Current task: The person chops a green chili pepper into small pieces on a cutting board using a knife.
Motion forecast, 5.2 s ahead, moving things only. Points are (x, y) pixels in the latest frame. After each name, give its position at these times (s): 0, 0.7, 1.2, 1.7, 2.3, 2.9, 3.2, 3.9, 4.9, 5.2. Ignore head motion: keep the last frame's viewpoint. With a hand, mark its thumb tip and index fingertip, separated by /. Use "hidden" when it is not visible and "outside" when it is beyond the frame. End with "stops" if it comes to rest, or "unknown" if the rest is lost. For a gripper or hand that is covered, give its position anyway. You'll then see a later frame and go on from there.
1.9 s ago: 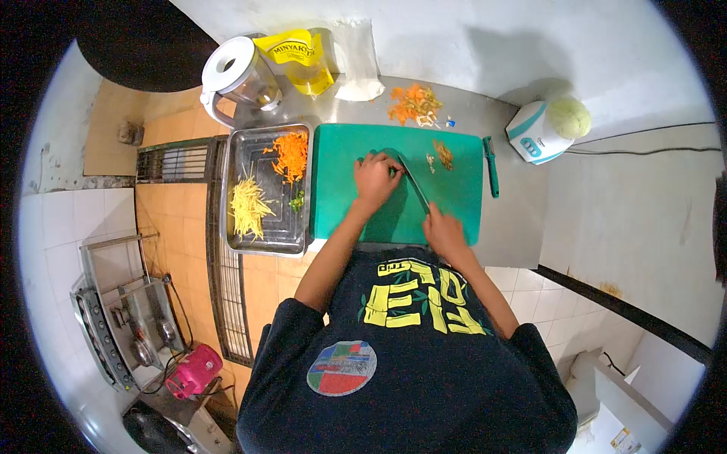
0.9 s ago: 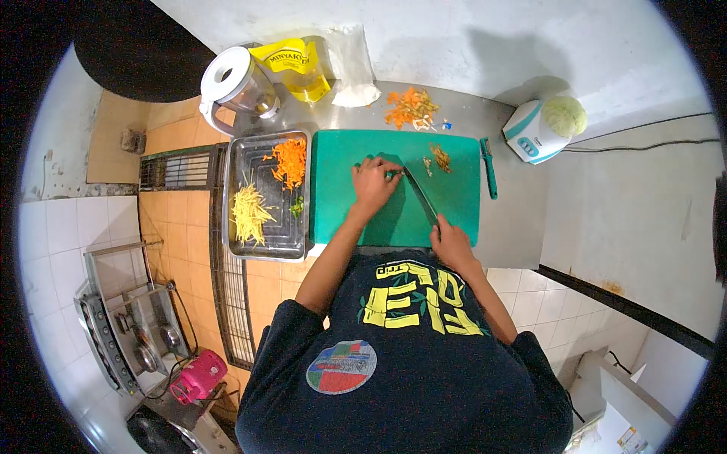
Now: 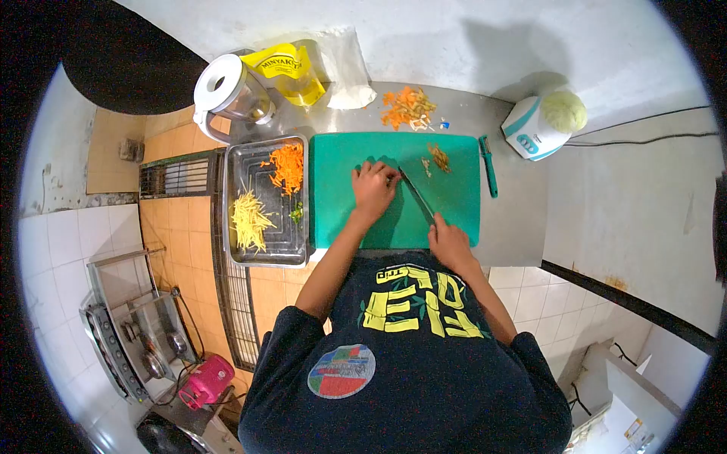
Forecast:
left hand: (397, 176)/(393, 176) (397, 179)/(396, 176) (396, 178)/(393, 177) (392, 180)/(390, 174) (390, 178)/(388, 173) (390, 183)/(387, 178) stops

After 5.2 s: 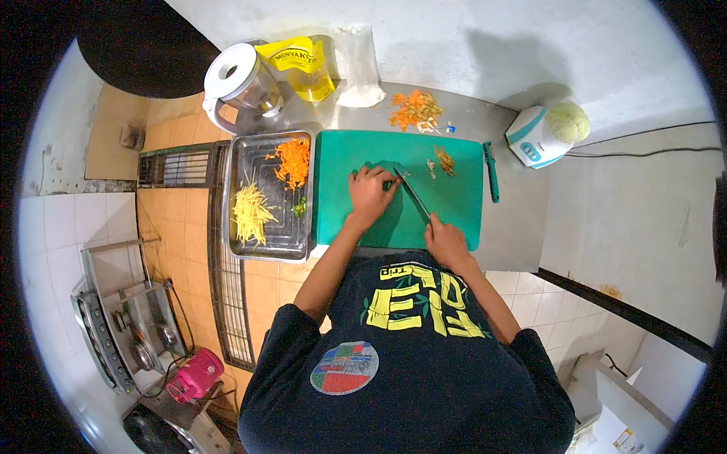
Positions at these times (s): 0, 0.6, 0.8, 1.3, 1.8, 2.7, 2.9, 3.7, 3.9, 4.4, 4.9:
right hand: (428, 228)/(432, 218) (428, 225)/(432, 219) (427, 225)/(432, 219) (421, 218)/(425, 212) (439, 236)/(442, 229) (435, 230)/(439, 222) (437, 229)/(441, 219) (437, 229)/(442, 219) (437, 227)/(441, 218) (442, 230)/(445, 221) (432, 226)/(438, 216)

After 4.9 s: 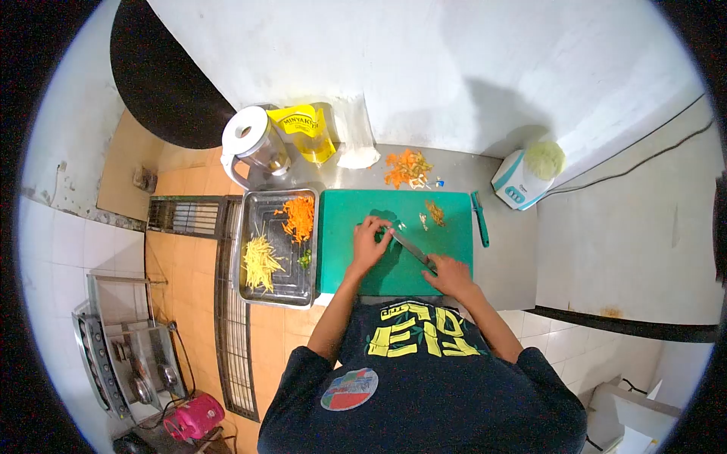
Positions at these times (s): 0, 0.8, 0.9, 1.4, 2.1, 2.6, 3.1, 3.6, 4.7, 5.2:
large steel kitchen knife: (413, 250) (425, 243) (425, 243) (425, 243) (425, 243) (424, 242) (426, 235) (423, 245) (440, 247) (421, 248)
left hand: (391, 231)/(388, 225) (388, 228)/(386, 225) (388, 228)/(386, 224) (388, 229)/(385, 222) (392, 253)/(386, 235) (392, 245)/(386, 232) (389, 238)/(387, 233) (391, 234)/(389, 230) (398, 236)/(397, 232) (400, 234)/(398, 233)
right hand: (425, 272)/(430, 263) (424, 170)/(431, 170) (432, 170)/(437, 170) (434, 223)/(431, 226) (493, 298)/(486, 290) (453, 271)/(456, 257) (453, 267)/(453, 254) (434, 280)/(438, 274) (447, 280)/(448, 278) (433, 283)/(436, 279)

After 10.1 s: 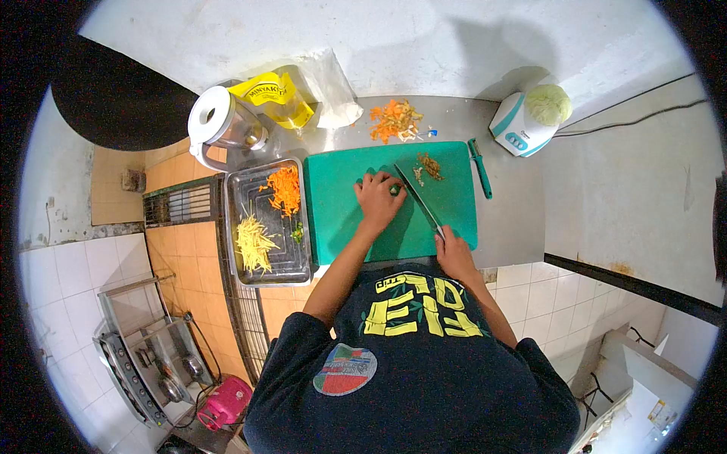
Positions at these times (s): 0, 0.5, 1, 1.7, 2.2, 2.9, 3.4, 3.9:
left hand: (402, 189)/(398, 185) (400, 189)/(398, 185) (400, 191)/(398, 187) (107, 235)/(79, 244) (96, 341)/(73, 329) (90, 357)/(53, 314) (379, 165)/(376, 153) (402, 189)/(398, 183)

